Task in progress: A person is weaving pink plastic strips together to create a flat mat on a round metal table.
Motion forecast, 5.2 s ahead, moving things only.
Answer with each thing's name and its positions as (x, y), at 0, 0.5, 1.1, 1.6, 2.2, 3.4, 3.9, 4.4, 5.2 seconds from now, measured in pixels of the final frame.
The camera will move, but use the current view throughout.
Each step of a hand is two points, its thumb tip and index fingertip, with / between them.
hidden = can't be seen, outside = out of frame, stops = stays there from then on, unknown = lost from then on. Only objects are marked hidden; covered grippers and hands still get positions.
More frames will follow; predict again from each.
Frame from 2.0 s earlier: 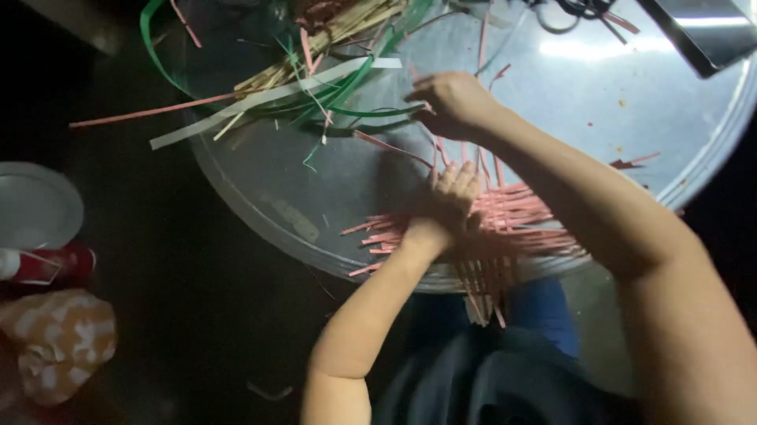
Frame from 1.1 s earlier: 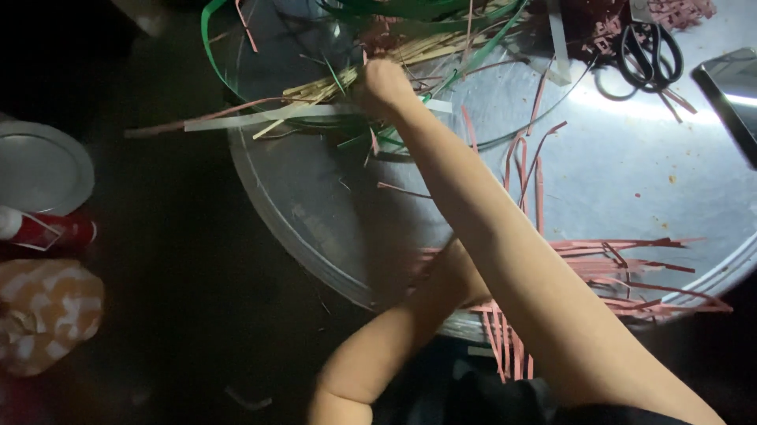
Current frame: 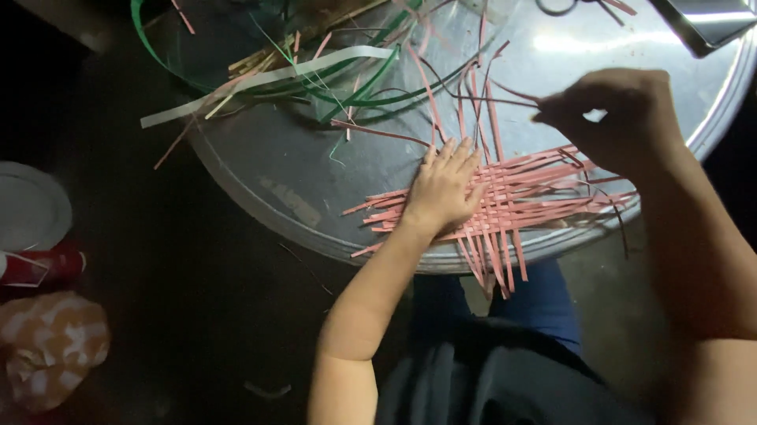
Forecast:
woven pink strip mat: (487, 201) (491, 202) (500, 211) (500, 216) (479, 206) (489, 189) (484, 186) (480, 186) (493, 199)
loose pink plastic strip: (520, 99) (746, 154) outside (645, 250) (572, 178) hidden hidden hidden hidden
long pink plastic strip: hidden hidden (436, 116) (436, 116) (436, 116) (436, 116) (436, 116) (427, 96) (442, 97)
left hand: (485, 186)/(479, 149) (485, 188)/(482, 149) (497, 197)/(498, 163) (540, 275)/(551, 263) (458, 220)/(452, 201) (470, 161)/(480, 132) (444, 139)/(446, 125) (438, 140)/(437, 129) (455, 187)/(451, 191)
right hand: (531, 119)/(544, 108) outside (709, 201)/(727, 203) (548, 267)/(549, 263) (526, 199)/(533, 189) (708, 31)/(716, 81) unknown

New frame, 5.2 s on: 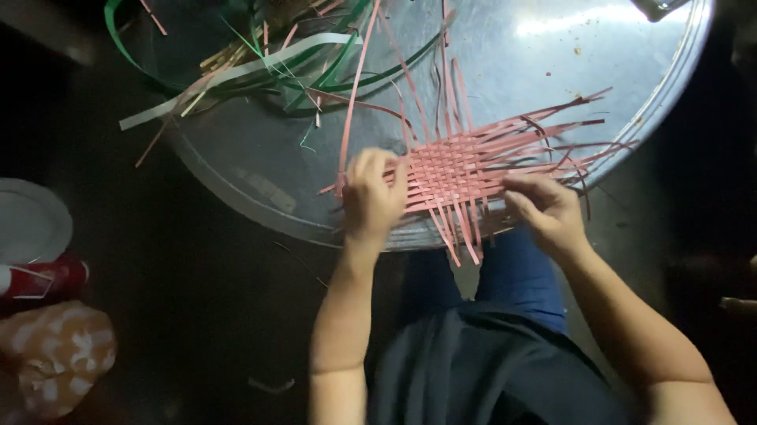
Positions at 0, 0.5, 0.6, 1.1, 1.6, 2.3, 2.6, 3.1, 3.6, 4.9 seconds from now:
woven pink strip mat: (445, 172) (451, 166) (451, 161) (465, 154) (461, 157) (450, 165) (447, 160) (443, 159) (441, 159) (440, 151)
left hand: (404, 163)/(401, 166) (402, 221)/(407, 208) (403, 209)/(408, 200) (440, 201)/(434, 190) (437, 199)/(414, 200) (438, 158)/(436, 142) (433, 155)/(429, 131) (421, 162)/(408, 123) (415, 159)/(406, 123) (411, 270)/(419, 256)
right hand: (505, 193)/(502, 176) (532, 201)/(512, 186) (534, 189)/(511, 178) (511, 197)/(497, 181) (485, 202)/(482, 187) (453, 150)/(448, 140) (458, 135)/(450, 123) (424, 99)/(422, 94) (438, 98)/(434, 93) (492, 237)/(478, 241)

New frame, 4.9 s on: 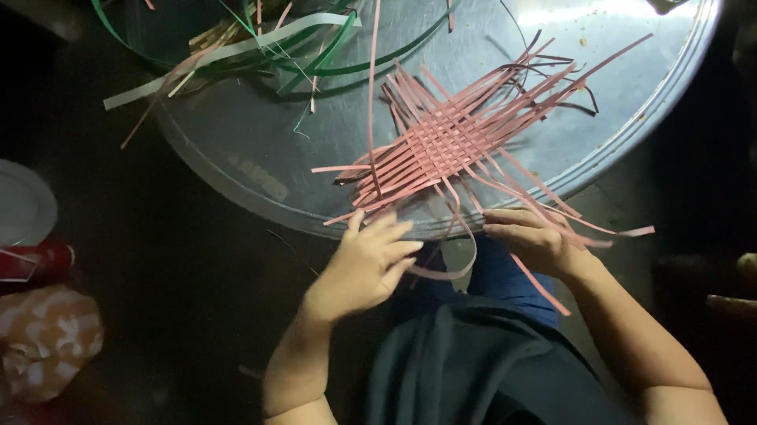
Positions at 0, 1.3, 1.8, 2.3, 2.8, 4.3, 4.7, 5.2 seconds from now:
left hand: (412, 261)/(420, 247) (435, 186)/(450, 176) (438, 191)/(450, 178) (442, 190)/(450, 179) (441, 191)/(450, 180) (443, 192)/(442, 185) stops
right hand: (495, 230)/(481, 233) (507, 172)/(501, 141) (474, 177)/(468, 173) (467, 181)/(469, 182) stops

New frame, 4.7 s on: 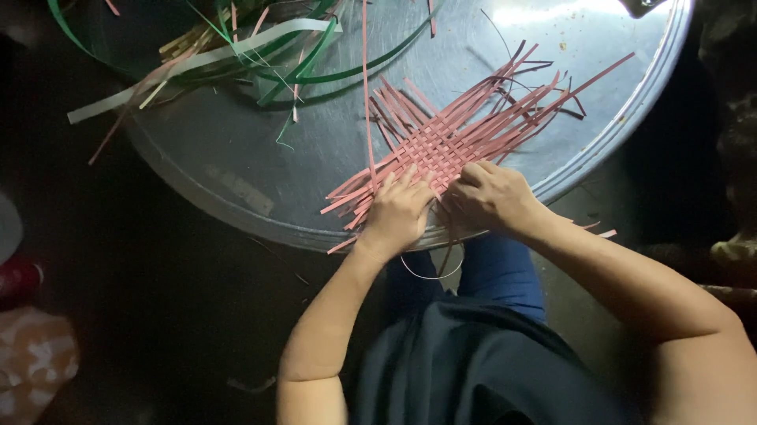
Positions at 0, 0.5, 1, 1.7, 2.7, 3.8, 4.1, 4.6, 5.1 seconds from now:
left hand: (434, 202)/(435, 196) (436, 202)/(434, 196) (435, 202)/(434, 196) (435, 197)/(432, 194) (427, 173)/(425, 182) (427, 181)/(428, 184) stops

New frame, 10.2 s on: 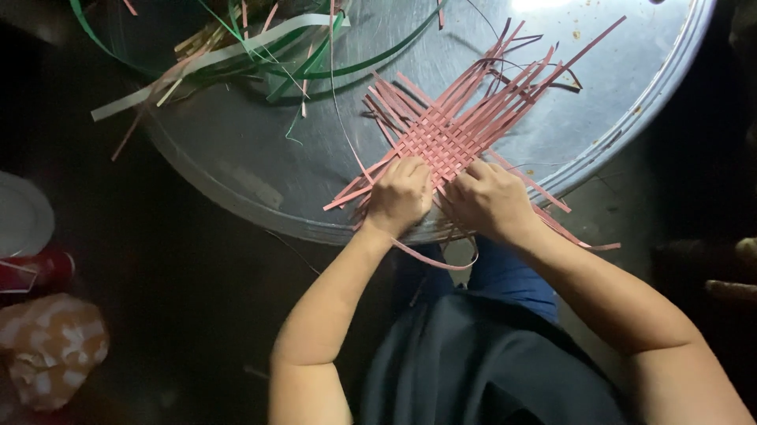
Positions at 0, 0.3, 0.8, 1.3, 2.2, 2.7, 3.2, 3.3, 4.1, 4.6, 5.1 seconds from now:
woven pink strip mat: (434, 146) (435, 147) (434, 146) (437, 146) (431, 142) (450, 146) (450, 144) (452, 143) (449, 143) (448, 145) (449, 126)
left hand: (425, 175)/(425, 178) (426, 178)/(427, 178) (428, 177)/(426, 180) (427, 168)/(429, 167) (422, 165)/(428, 162) (450, 157)/(451, 152) (449, 159)/(449, 156) (450, 158)/(450, 157) (450, 159)/(451, 158) (446, 156)/(444, 156) (397, 164)/(366, 161)
right hand: (454, 191)/(465, 195) (448, 187)/(460, 195) (445, 184)/(455, 188) (454, 191)/(456, 187) (461, 169)/(464, 165) (494, 163)/(491, 155) (483, 163)/(485, 164) (482, 162)/(488, 168) (476, 166)/(486, 174) (486, 158)/(495, 159) (485, 141)/(489, 136)

